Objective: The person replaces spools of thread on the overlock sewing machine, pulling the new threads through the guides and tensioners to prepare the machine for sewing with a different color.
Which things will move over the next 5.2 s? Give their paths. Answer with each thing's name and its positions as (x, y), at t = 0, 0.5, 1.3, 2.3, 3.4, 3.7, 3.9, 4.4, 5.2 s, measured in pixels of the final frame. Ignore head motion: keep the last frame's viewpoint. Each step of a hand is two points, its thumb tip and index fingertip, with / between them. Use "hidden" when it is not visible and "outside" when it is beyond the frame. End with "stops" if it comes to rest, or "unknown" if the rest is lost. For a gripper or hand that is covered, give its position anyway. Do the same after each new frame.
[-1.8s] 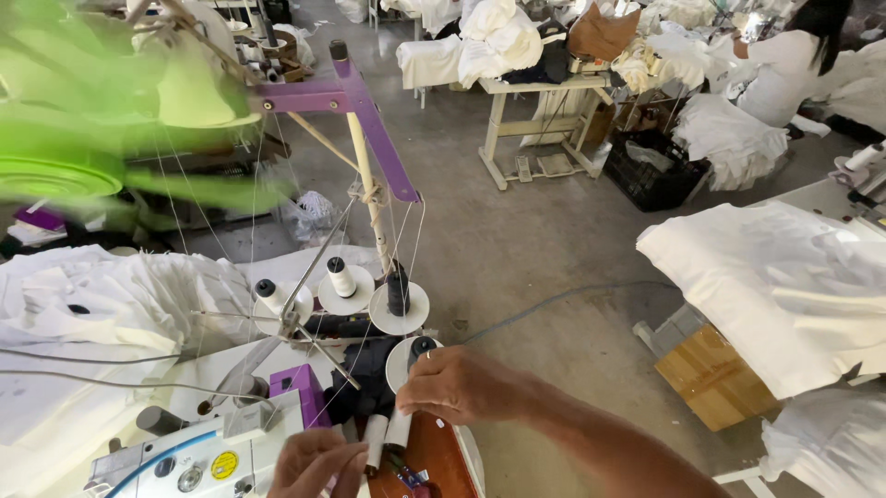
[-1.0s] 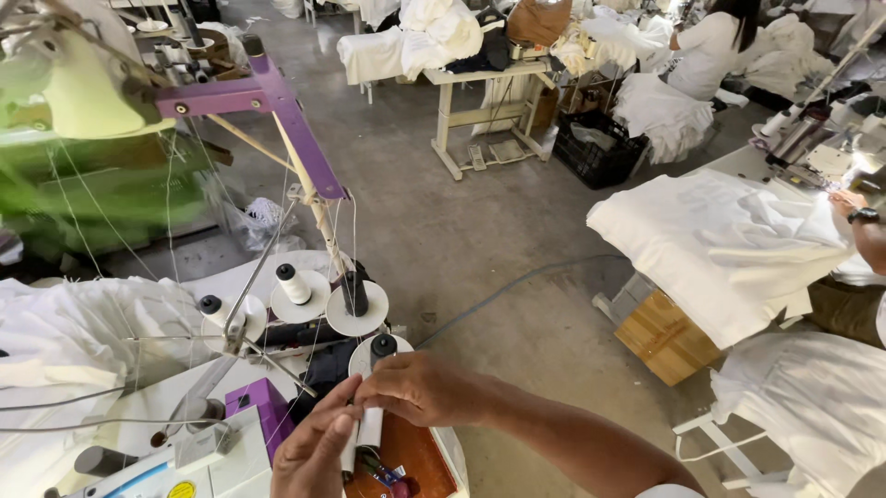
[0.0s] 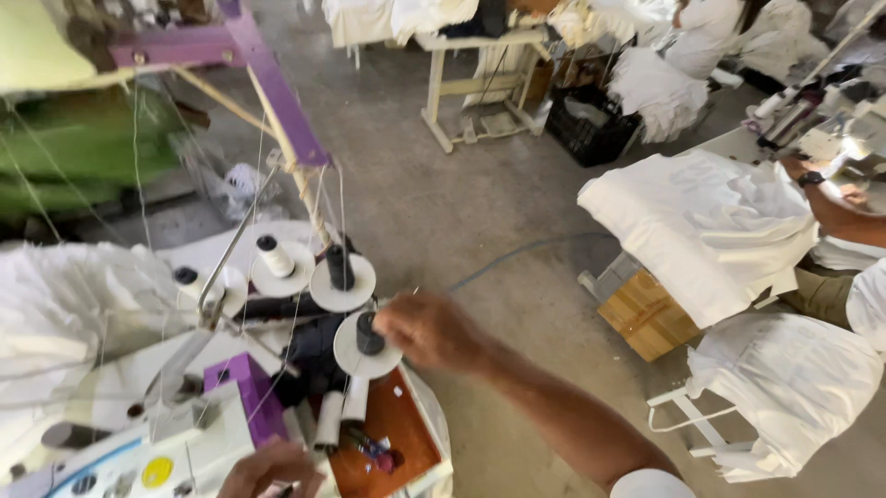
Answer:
dark thread snips: (365, 444) (365, 444) (365, 444) (365, 444) (365, 444) (365, 444) (361, 447) (340, 454) (302, 453)
left hand: (322, 477)/(300, 446) (357, 430)/(333, 378) outside outside (307, 459)/(316, 450) (283, 473)/(289, 472) (288, 477)/(293, 482) (304, 468)/(304, 470) (299, 469)/(298, 476)
right hand: (382, 328)/(383, 330) (397, 327)/(393, 328) (476, 296)/(485, 269) (159, 282)/(161, 241) (334, 434)/(323, 429) (368, 455)/(375, 432) (376, 462)/(379, 434) (346, 468)/(342, 442) (317, 466)/(313, 445)

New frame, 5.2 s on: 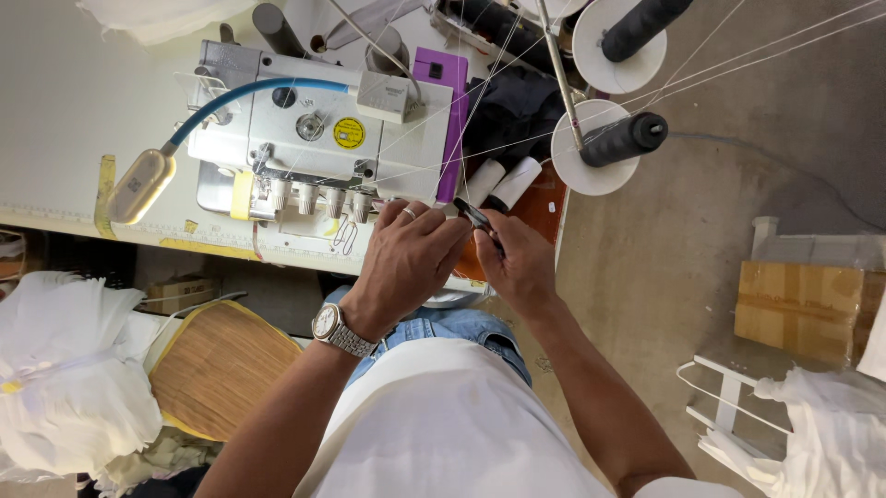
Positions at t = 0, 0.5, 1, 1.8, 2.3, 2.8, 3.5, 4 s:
dark thread snips: (475, 217) (507, 234) (464, 228) (491, 226) (503, 225) stops
left hand: (470, 234)/(464, 237) (447, 238)/(451, 234) (449, 260)/(459, 253) (434, 257)/(442, 237) (434, 277)/(439, 253) (345, 347)/(350, 342) (337, 344)/(340, 336) (333, 339)/(335, 329)
right hand: (473, 234)/(478, 212) (502, 242)/(496, 227) (459, 240)/(464, 223) (491, 193)/(494, 180) outside outside outside (483, 40)/(469, 30)

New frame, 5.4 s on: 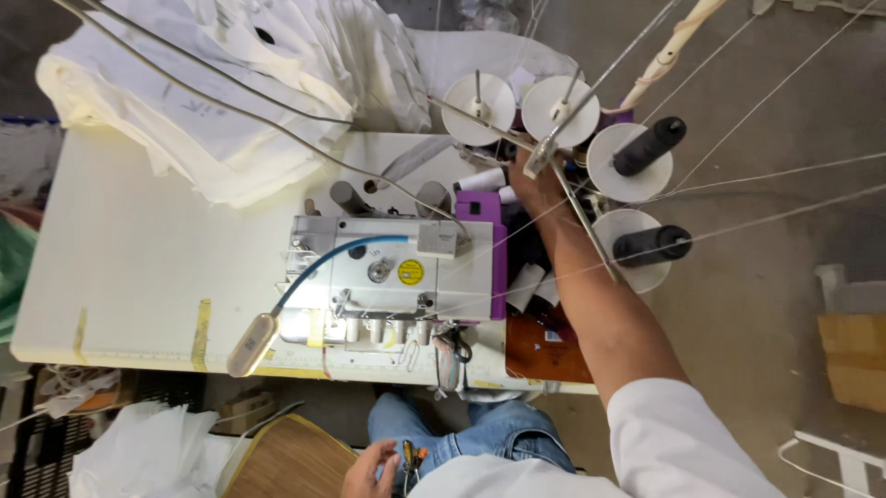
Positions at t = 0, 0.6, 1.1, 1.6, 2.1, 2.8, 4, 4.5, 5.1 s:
black thread spool: (530, 160) (583, 350) (578, 383) (569, 445) (664, 490) (554, 152) (562, 93) stops
left hand: (397, 456)/(396, 444) (516, 407)/(510, 377) (552, 428)/(549, 420) (531, 429)/(532, 385) outside (550, 491)/(559, 491) (478, 418)/(487, 425) (482, 424)/(489, 431) (500, 412)/(503, 422)
right hand: (512, 162)/(524, 135) (618, 352)/(607, 323) (608, 362)/(571, 342) (594, 416)/(534, 398) outside/(619, 431) (533, 154)/(559, 129) (554, 211)/(560, 219) (543, 23)/outside (566, 151)/(561, 165)

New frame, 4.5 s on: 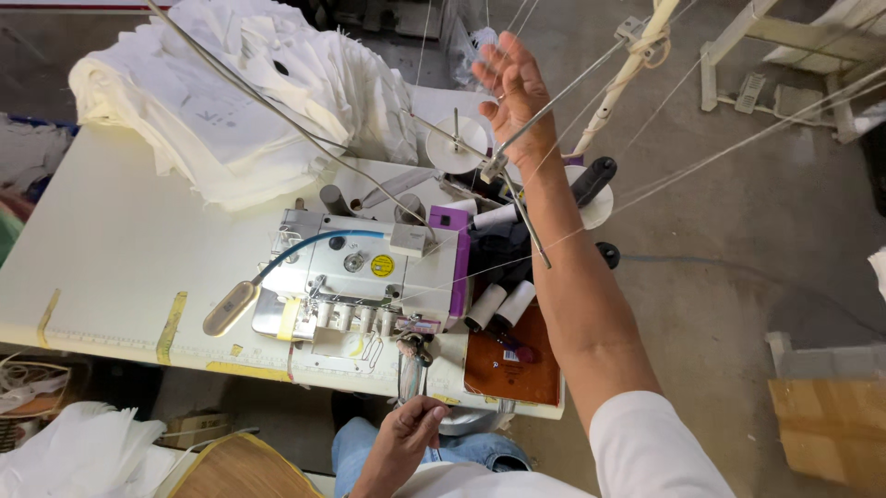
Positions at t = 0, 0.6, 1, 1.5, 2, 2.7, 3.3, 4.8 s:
white thread strand: hidden (562, 152) (527, 210) (513, 190) (516, 198) (526, 268) (545, 310) (538, 273)
left hand: (442, 410)/(448, 420) (459, 396)/(461, 407) (509, 239)/(515, 238) (507, 164)/(511, 163) (454, 180)/(460, 184) (494, 299)/(501, 303) (549, 369)/(550, 376) (530, 220)/(538, 225)
right hand: (514, 70)/(506, 43) (530, 173)/(525, 185) (527, 191)/(526, 193) (522, 190)/(518, 178) (592, 164)/(581, 170) (562, 251)/(553, 260) (580, 239)/(569, 245) (551, 287)/(545, 296)

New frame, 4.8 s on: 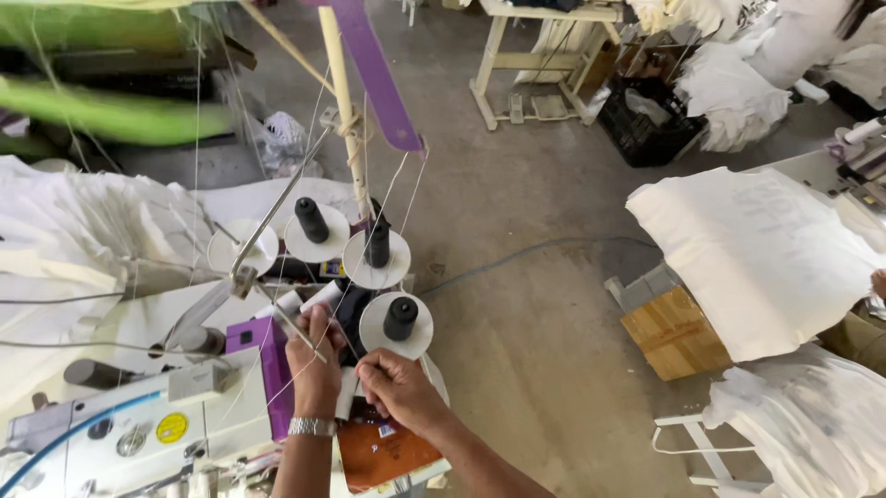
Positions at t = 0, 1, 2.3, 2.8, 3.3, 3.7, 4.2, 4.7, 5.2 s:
white thread strand: (346, 360) (306, 345) (318, 357) (324, 337) (316, 301) (307, 288) (310, 286) (333, 324) (326, 290)
left hand: (322, 310)/(332, 310) (294, 347)/(312, 355) (309, 494)/(310, 468) (314, 344)/(320, 345) (312, 313)/(315, 305) (302, 289)/(308, 288) (319, 290)/(309, 283) (355, 418)/(344, 410) (349, 354)/(318, 329)
right hand: (360, 370)/(358, 382) (311, 339)/(305, 335) (324, 321)/(344, 319) (323, 315)/(338, 318) (312, 291)/(324, 295) (311, 295)/(312, 292) (319, 287)/(321, 287) (324, 270)/(332, 276) (328, 274)/(333, 279)

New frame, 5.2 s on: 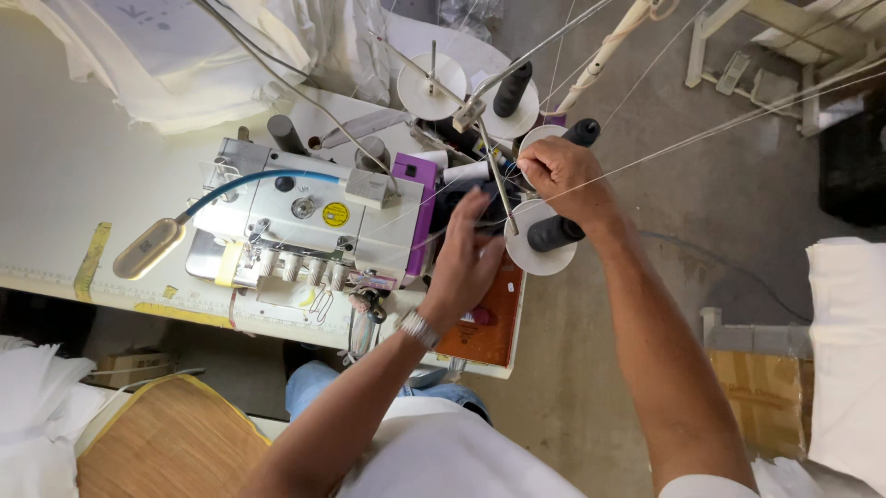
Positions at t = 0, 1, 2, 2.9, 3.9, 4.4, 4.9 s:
white thread strand: (509, 173) (458, 213) (456, 185) (416, 194) stops
left hand: (506, 244)/(490, 206) (397, 379)/(402, 368) (445, 299)/(456, 272) (402, 197)/(409, 196) (406, 225)/(409, 225) stops
right hand: (522, 158)/(522, 165) (462, 218)/(452, 205) (471, 191)/(459, 186) (491, 290)/(490, 282) (455, 138)/(457, 145) (441, 140)/(446, 135) (450, 145)/(454, 135)

